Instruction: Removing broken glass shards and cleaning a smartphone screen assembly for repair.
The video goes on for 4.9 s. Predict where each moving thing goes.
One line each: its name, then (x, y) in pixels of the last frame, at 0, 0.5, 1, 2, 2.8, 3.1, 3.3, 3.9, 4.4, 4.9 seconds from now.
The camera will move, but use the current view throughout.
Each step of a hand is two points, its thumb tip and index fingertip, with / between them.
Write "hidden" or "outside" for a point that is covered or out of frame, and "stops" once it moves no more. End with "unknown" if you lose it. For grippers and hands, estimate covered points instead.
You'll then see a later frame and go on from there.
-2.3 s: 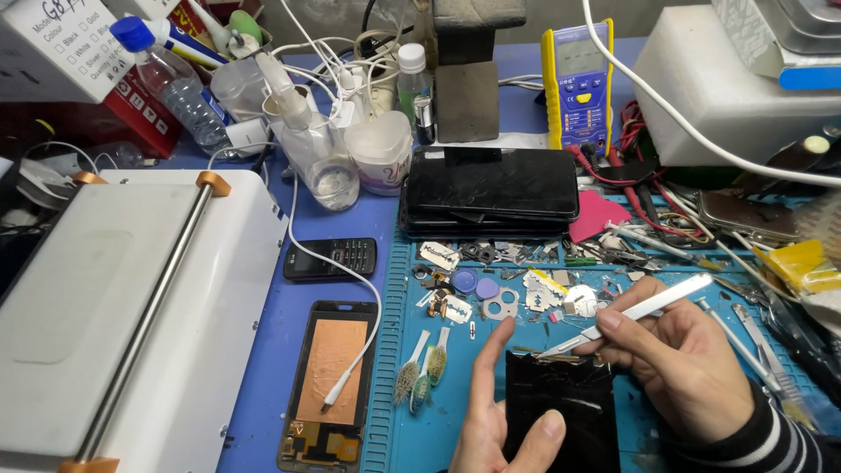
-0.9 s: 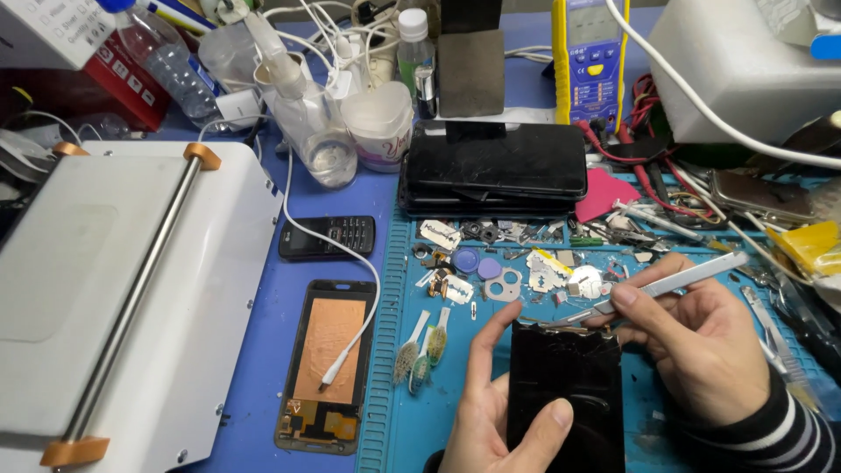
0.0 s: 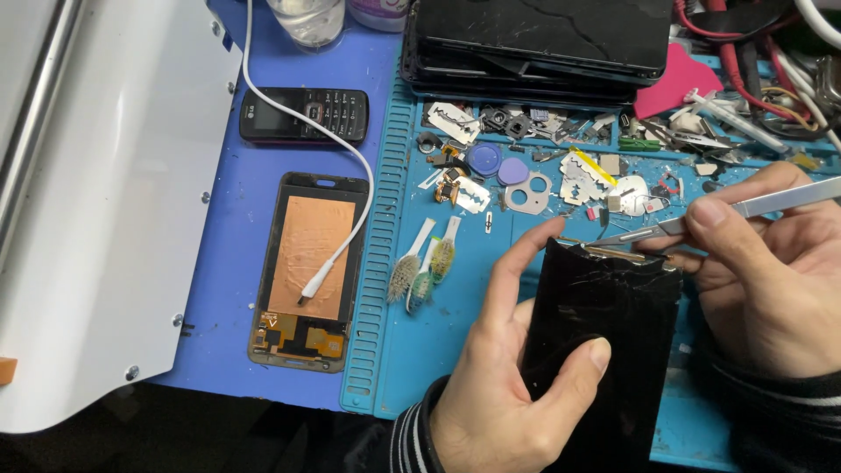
metal scalpel: (725, 213) (721, 215) (721, 216) (727, 216) (729, 216) (730, 218) (729, 219) (720, 220) (717, 223) (715, 226)
left hand: (592, 359)/(560, 220) (591, 361)/(566, 221) (592, 354)/(570, 227) (592, 357)/(571, 227) (592, 354)/(572, 226) (591, 355)/(575, 227) (592, 357)/(575, 229) (592, 364)/(565, 231) stops
right hand: (713, 214)/(718, 200) (705, 220)/(710, 205) (710, 215)/(705, 202) (716, 217)/(713, 203) (717, 214)/(711, 205) (716, 219)/(711, 210) (713, 223)/(709, 210) (698, 226)/(694, 217) (694, 231)/(694, 223) (687, 233)/(688, 228)

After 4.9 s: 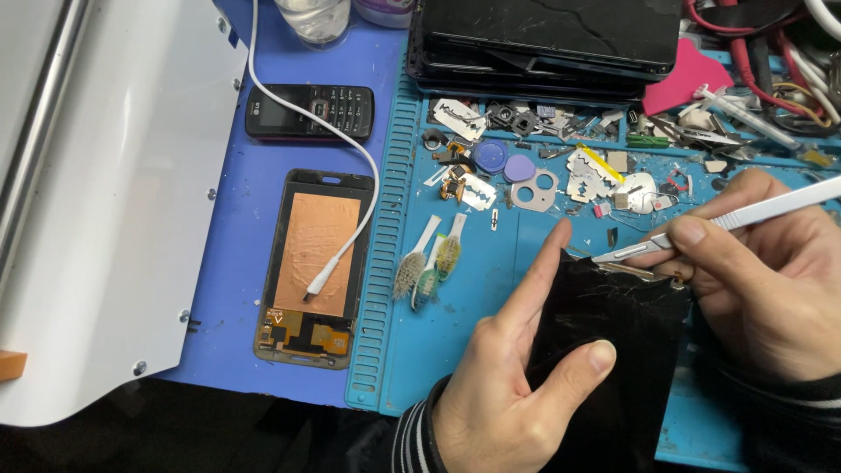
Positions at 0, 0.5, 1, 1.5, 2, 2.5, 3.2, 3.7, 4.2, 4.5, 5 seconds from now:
cracked black phone screen: (607, 368) (609, 364) (599, 359) (605, 363) (603, 362) (607, 365) (614, 341) (623, 351) stops
metal scalpel: (725, 222) (730, 214) (748, 212) (732, 218) (737, 219) (736, 216) (719, 213) stops
left hand: (596, 363)/(573, 228) (602, 355)/(585, 224) (594, 346)/(576, 218) (598, 352)/(586, 224) (597, 350)/(584, 223) (602, 354)/(588, 226) (598, 357)/(585, 225) (611, 366)/(587, 232) stops
right hand: (696, 229)/(698, 224) (709, 220)/(707, 210) (744, 208)/(741, 189) (722, 221)/(727, 204) (728, 219)/(744, 198) (719, 222)/(722, 206) (687, 229)/(686, 224) (684, 230)/(679, 227) stops

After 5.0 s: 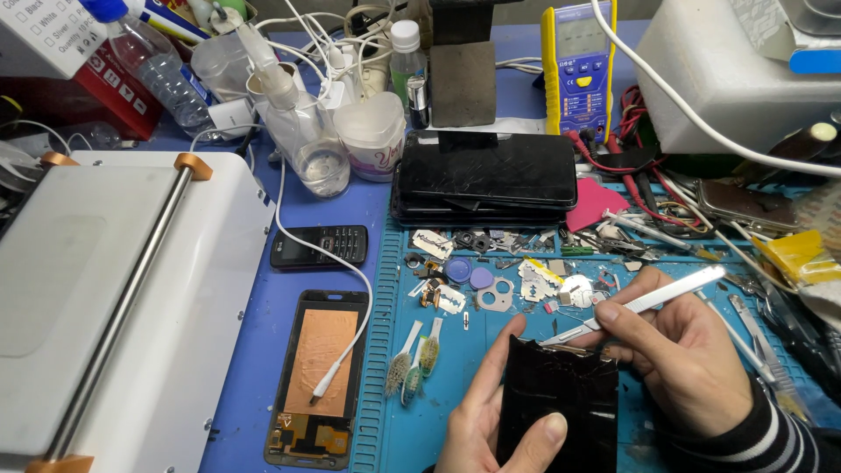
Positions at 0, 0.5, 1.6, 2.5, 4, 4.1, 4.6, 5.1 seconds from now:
cracked black phone screen: (560, 411) (559, 413) (559, 411) (544, 421) (531, 424) (531, 424) (535, 418) (539, 421)
left hand: (551, 426)/(527, 320) (551, 427)/(525, 323) (549, 427)/(523, 321) (538, 410)/(516, 316) (524, 414)/(503, 317) (525, 414)/(505, 317) (531, 405)/(515, 313) (534, 408)/(523, 319)
right hand: (615, 314)/(610, 312) (614, 316)/(610, 316) (616, 314)/(611, 313) (620, 305)/(618, 301) (612, 311)/(614, 314) (613, 311)/(616, 313) (620, 307)/(621, 296) (646, 295)/(649, 281)

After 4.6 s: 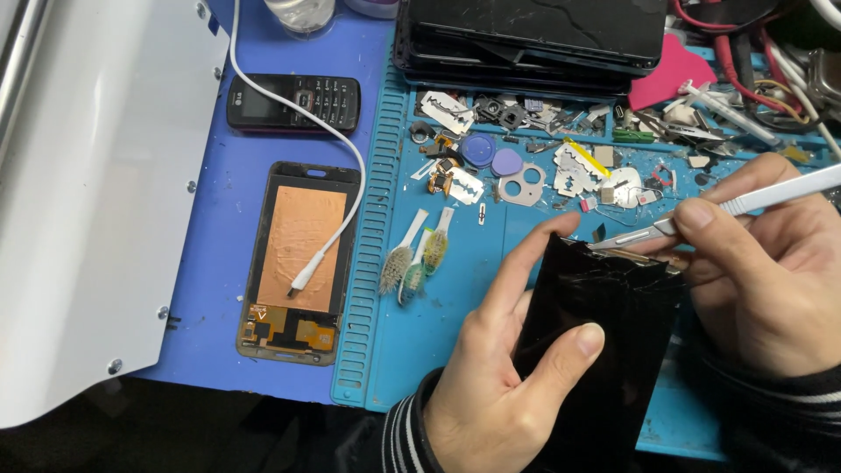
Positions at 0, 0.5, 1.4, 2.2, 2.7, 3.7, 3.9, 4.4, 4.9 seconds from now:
right hand: (706, 216)/(708, 202) (744, 204)/(751, 186) (727, 211)/(736, 190) (712, 213)/(716, 204) (701, 218)/(710, 205) (705, 213)/(699, 198) (710, 217)/(707, 195) (725, 209)/(725, 197) (716, 209)/(704, 202)

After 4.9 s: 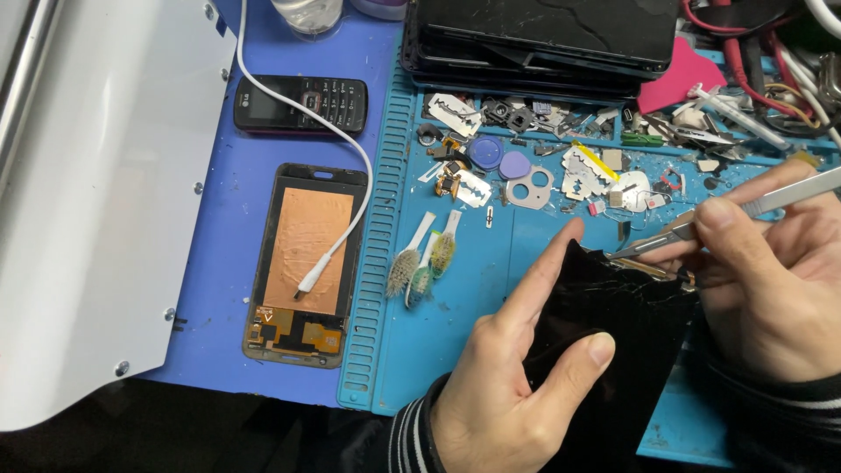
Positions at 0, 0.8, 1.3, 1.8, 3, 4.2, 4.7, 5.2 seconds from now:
cracked black phone screen: (605, 367) (609, 369) (608, 370) (601, 366) (601, 364) (621, 400) (614, 397) (584, 372)
metal scalpel: (740, 214) (741, 217) (743, 210) (751, 199) (784, 206) (657, 296) outside (743, 318)
left hand: (596, 355)/(585, 222) (603, 361)/(615, 259) (605, 364)/(619, 261) (602, 350)/(607, 248) (602, 348)/(604, 245) (621, 384)/(623, 268) (621, 372)/(602, 249) (579, 335)/(545, 234)
right hand: (721, 210)/(709, 202) (716, 213)/(689, 222) (727, 202)/(727, 198) (737, 199)/(741, 185) (824, 186)/(798, 181) (652, 304)/(635, 264) (772, 344)/(773, 324) (721, 332)/(720, 308)

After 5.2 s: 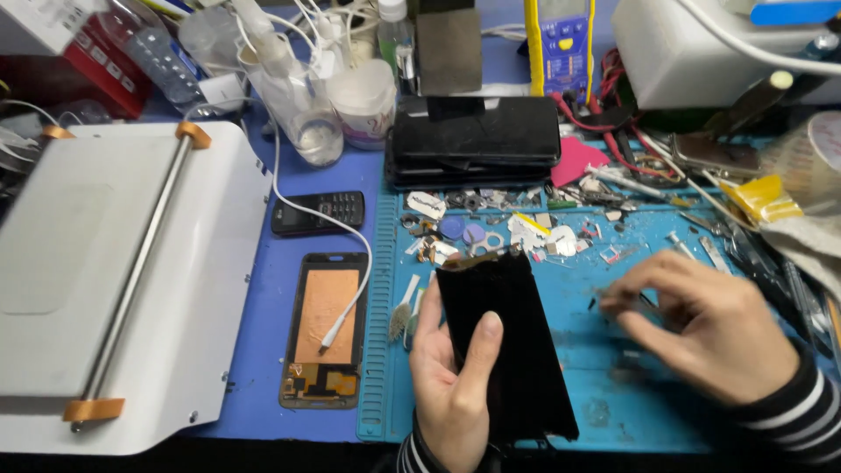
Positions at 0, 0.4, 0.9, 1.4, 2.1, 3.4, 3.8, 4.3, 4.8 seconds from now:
cracked black phone screen: (506, 351) (491, 329) (493, 326) (489, 328) (492, 329) (499, 345) (500, 343) (503, 333) (499, 318)
metal scalpel: (637, 304) (635, 282) (598, 302) (730, 269) (674, 281) (674, 283) (665, 266) (648, 246) (651, 222)
left hand: (493, 322)/(465, 261) (483, 310)/(442, 244) (485, 307)/(443, 242) (482, 311)/(448, 248) (485, 311)/(443, 247) (487, 317)/(461, 252) (488, 318)/(453, 251) (497, 309)/(488, 258) (494, 305)/(471, 250)
right hand: (627, 318)/(619, 299) (621, 304)/(618, 289) (600, 309)/(581, 290) (703, 260)/(692, 230) (676, 308)/(672, 263) (651, 299)/(660, 267) (635, 277)/(641, 245) (642, 263)/(640, 237) (653, 261)/(662, 237)

